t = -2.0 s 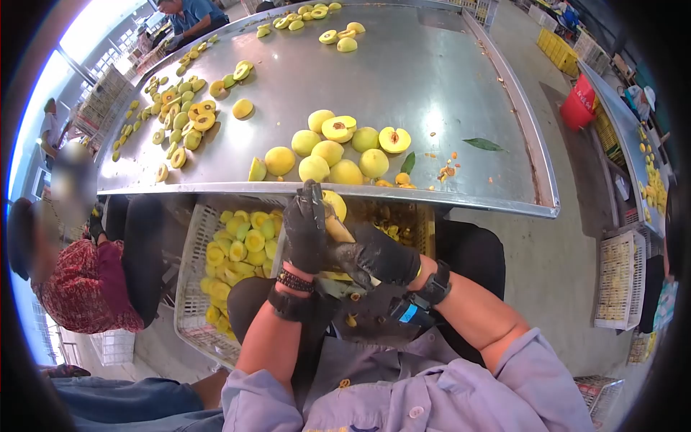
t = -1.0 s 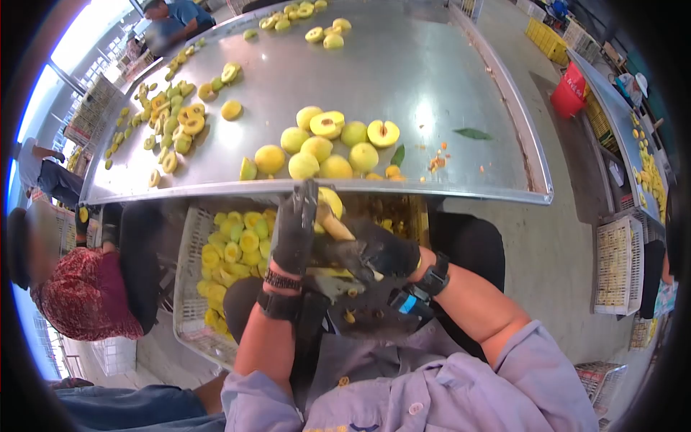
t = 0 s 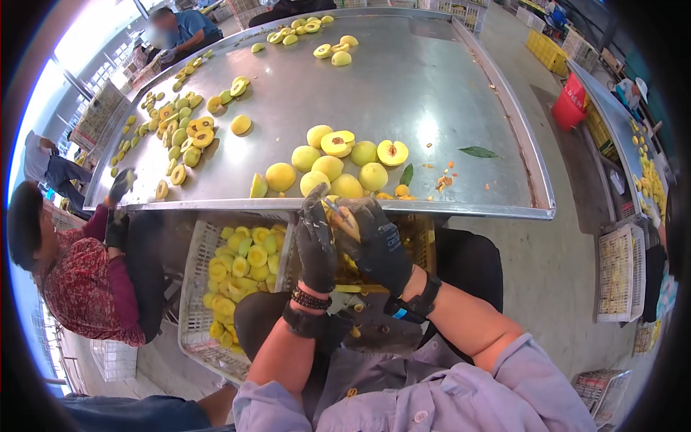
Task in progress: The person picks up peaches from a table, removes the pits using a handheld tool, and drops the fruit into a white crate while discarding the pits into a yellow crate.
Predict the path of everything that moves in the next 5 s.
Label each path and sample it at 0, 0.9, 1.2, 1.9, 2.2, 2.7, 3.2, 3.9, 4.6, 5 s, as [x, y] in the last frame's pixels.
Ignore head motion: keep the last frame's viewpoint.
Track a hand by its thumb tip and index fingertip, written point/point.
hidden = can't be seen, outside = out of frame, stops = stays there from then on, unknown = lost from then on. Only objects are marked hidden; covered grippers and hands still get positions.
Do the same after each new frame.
wooden-handled pitting tool: [345, 220] [361, 211] [356, 243] [382, 194] [397, 185] [359, 223] [369, 227] [363, 266] [368, 271] [407, 225]
yellow peach half: [329, 216] [322, 212] [338, 274] [358, 259] [367, 253] [335, 243] [345, 251] hidden hidden hidden
left hand: [317, 211]/[323, 193] [302, 208]/[317, 193] [198, 227]/[204, 211] [365, 252]/[372, 223] [383, 270]/[383, 247] [355, 259]/[339, 235] [373, 269]/[350, 227] [244, 271]/[237, 259] [322, 148]/[311, 125] [349, 145]/[342, 130]
right hand: [341, 234]/[343, 209] [346, 228]/[353, 208] [351, 254]/[350, 240] [371, 209]/[365, 211] [387, 202]/[381, 204] [354, 241]/[348, 222] [359, 248]/[353, 236] [376, 276]/[369, 261] [384, 282]/[374, 269] [403, 238]/[400, 219]

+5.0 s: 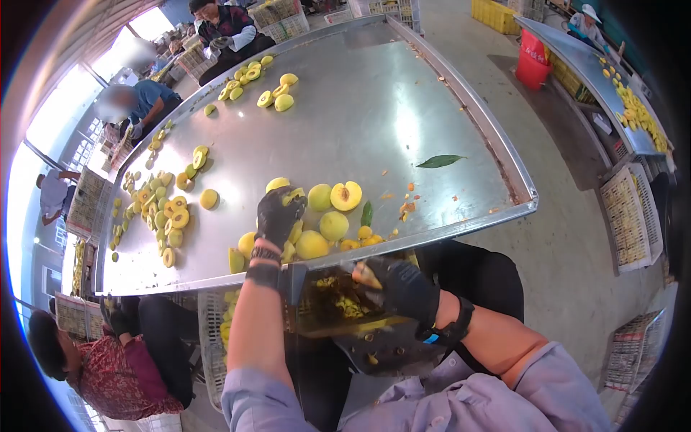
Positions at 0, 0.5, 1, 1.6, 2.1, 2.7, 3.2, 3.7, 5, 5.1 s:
wooden-handled pitting tool: [366, 276] [357, 264] [328, 290] [337, 290] [314, 293] [320, 296] [324, 296] [333, 297] [337, 310] [338, 304]
yellow peach half: [293, 197] [316, 281] [322, 310] [286, 294] [303, 294] [307, 295] [312, 295] [322, 295] [325, 284] [295, 293]
left hand: [302, 201]/[291, 188] [346, 293]/[301, 250] [344, 319]/[318, 284] [304, 305]/[262, 283] [297, 297]/[292, 278] [287, 297]/[290, 280] [301, 298]/[289, 279] [298, 285]/[304, 269] [315, 291]/[301, 277] [279, 291]/[272, 278]
right hand: [365, 290]/[358, 272] [336, 279]/[334, 266] [325, 310]/[312, 294] [337, 302]/[334, 283] [331, 301]/[322, 287] [331, 303]/[326, 290] [339, 300]/[331, 285] [350, 307]/[340, 289] [334, 329]/[328, 326] [336, 325]/[330, 321]

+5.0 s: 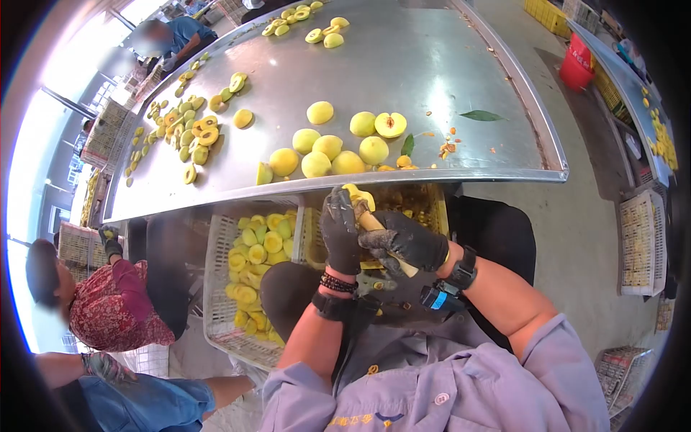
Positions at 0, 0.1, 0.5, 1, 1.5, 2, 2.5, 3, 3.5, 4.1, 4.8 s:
wooden-handled pitting tool: [371, 224] [375, 214] [383, 251] [404, 238] [404, 182] [361, 189] [357, 186] [368, 202] [357, 206] [363, 209] [365, 216]
yellow peach half: [360, 200] [327, 204] hidden hidden hidden hidden hidden hidden hidden hidden hidden
yellow peach half: [374, 150] [374, 150] [374, 150] [381, 146] [347, 158] [343, 203] [341, 200] [334, 192] [343, 199] [350, 198] [358, 204]
left hand: [348, 205]/[336, 189] [312, 196]/[304, 187] [202, 228]/[205, 218] [395, 151]/[375, 139] [373, 168]/[349, 137] [340, 204]/[334, 180] [337, 209]/[326, 185] [317, 191]/[326, 171] [333, 200]/[328, 185] [336, 195]/[334, 180] [345, 197]/[342, 185]
right hand: [365, 242]/[358, 240] [370, 235]/[363, 233] [395, 258]/[393, 256] [417, 248]/[412, 239] [396, 201]/[401, 171] [357, 206]/[357, 179] [348, 207]/[344, 180] [368, 215]/[368, 192] [366, 222]/[363, 204] [363, 234]/[363, 208] [359, 237]/[358, 221]

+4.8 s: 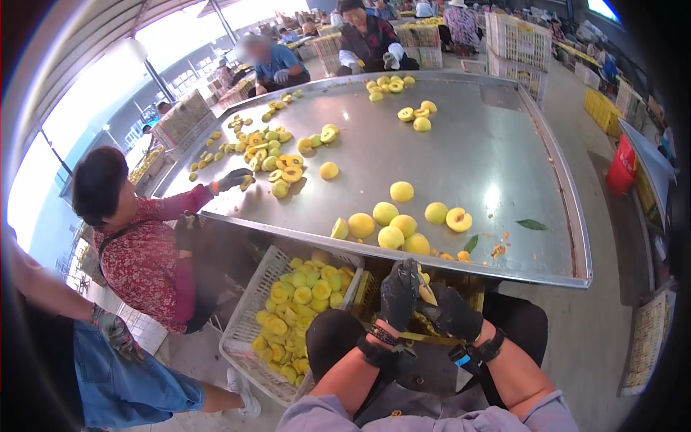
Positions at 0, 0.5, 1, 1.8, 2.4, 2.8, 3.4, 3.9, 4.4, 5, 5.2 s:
wooden-handled pitting tool: [426, 292] [427, 288] [417, 330] [450, 247] [450, 270] [441, 274] [524, 248] [531, 248] [505, 248] [427, 270] [421, 272]
yellow peach half: [421, 281] [394, 268] hidden hidden hidden hidden hidden hidden hidden hidden hidden
yellow peach half: [340, 229] [340, 229] [340, 229] [429, 247] [420, 260] [434, 260] [465, 230] [537, 262] stops
yellow peach half: [459, 219] [459, 219] [459, 219] [459, 219] [459, 219] [459, 219] [459, 219] [466, 222] [476, 246] [418, 269] [412, 269]
left hand: [414, 272]/[413, 262] [378, 257]/[383, 255] [330, 227]/[316, 214] [414, 257]/[419, 233] [431, 271]/[425, 241] [435, 257]/[434, 242] [480, 237]/[473, 223] [473, 228]/[464, 206] [473, 254]/[476, 234] [424, 271]/[417, 251] [414, 266]/[410, 250]
right hand: [418, 307]/[419, 294] [423, 303]/[421, 305] [423, 340]/[423, 333] [438, 257]/[441, 244] [444, 283]/[450, 261] [440, 292]/[443, 272] [513, 252]/[517, 245] [523, 253]/[526, 246] [491, 255]/[499, 241] [430, 291]/[434, 267] [421, 293]/[428, 273]

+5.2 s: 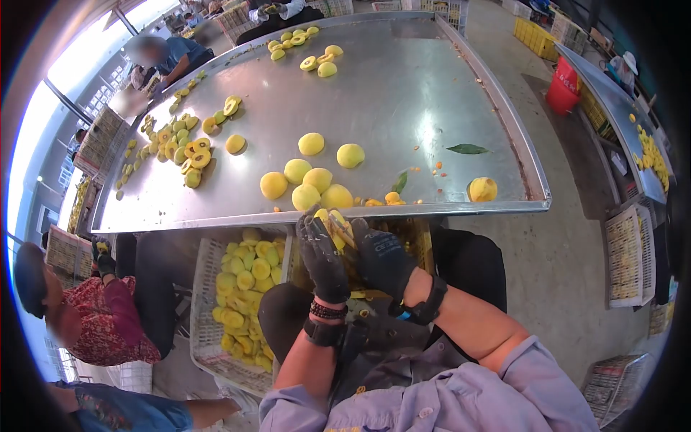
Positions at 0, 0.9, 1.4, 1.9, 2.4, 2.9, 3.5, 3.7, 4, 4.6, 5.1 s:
wooden-handled pitting tool: [342, 229] [343, 239] [353, 242] [354, 244] [365, 244] [362, 250] [374, 271] [370, 267] [382, 233] [351, 225] [349, 244]
yellow peach half: [329, 229] [335, 231] [338, 231] [342, 228] [353, 227] [353, 229] hidden hidden hidden hidden hidden
yellow peach half: [317, 180] [317, 180] [317, 180] [317, 180] [317, 180] [317, 180] [317, 180] [317, 180] [302, 169] [330, 216] [337, 241]
left hand: [329, 226]/[320, 209] [322, 230]/[320, 216] [327, 229]/[327, 219] [329, 231]/[323, 217] [343, 233]/[336, 215] [341, 229]/[339, 217] [224, 239]/[226, 234] [329, 180]/[308, 164] [308, 149]/[308, 144] [322, 218]/[312, 194] [321, 232]/[319, 209]
right hand: [348, 253]/[351, 228] [351, 257]/[352, 231] [346, 261]/[346, 242] [349, 265]/[355, 246] [361, 263]/[357, 243] [358, 266]/[348, 248] [380, 282]/[379, 272] [376, 277]/[376, 266] [380, 248]/[381, 227] [365, 242]/[360, 214] [370, 255]/[363, 241]

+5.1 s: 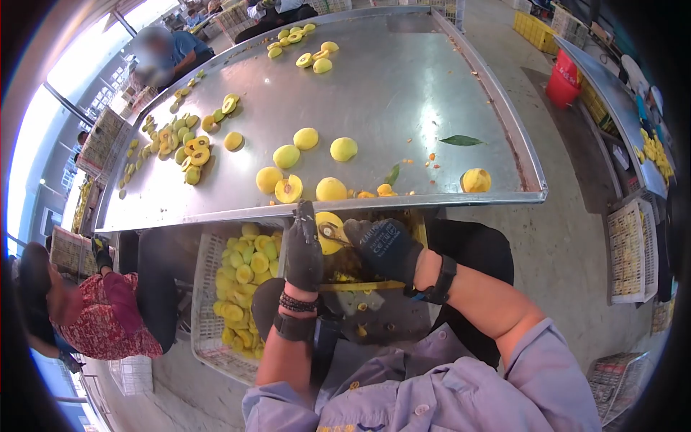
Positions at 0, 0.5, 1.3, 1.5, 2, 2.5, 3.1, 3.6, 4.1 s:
wooden-handled pitting tool: [339, 234] [348, 242] [349, 251] [352, 250] [351, 255] [345, 253] [344, 253] [360, 262] [371, 268]
yellow peach half: [328, 232] [329, 237] [337, 241] [341, 236] [340, 235] [341, 230] [301, 229] [267, 228] [214, 308]
left hand: [311, 223]/[310, 201] [310, 226]/[316, 212] [324, 237]/[319, 217] [330, 234]/[326, 218] [330, 232]/[330, 225] [332, 226]/[333, 222] [333, 222]/[338, 217] [269, 224]/[265, 216] [218, 310]/[209, 304]
right hand: [359, 245]/[352, 231] [355, 261]/[350, 239] [348, 269]/[345, 251] [354, 270]/[343, 257] [346, 271]/[341, 266] [343, 266]/[342, 263] [346, 263]/[347, 269] [378, 292]/[355, 276] [368, 276]/[376, 277]

